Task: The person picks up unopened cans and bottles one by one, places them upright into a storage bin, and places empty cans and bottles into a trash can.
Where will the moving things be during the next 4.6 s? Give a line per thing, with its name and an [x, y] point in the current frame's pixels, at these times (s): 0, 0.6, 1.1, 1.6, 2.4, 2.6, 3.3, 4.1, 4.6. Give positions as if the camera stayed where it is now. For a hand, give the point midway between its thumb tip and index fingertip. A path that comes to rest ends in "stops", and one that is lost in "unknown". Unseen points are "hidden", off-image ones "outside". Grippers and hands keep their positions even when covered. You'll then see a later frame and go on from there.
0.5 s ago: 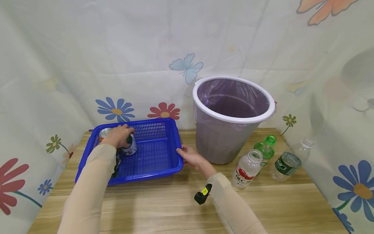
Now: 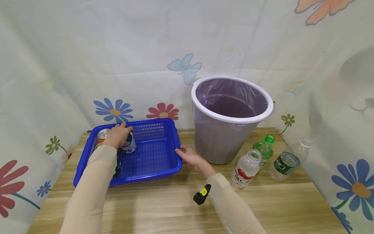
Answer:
left hand: [135, 136] [136, 135] [136, 135] [136, 135] [145, 135] [147, 136] [155, 133] [169, 116] [179, 105]
right hand: [178, 149] [178, 149] [179, 150] [180, 151] [187, 151] [187, 155] [194, 166] [210, 168] [226, 162]

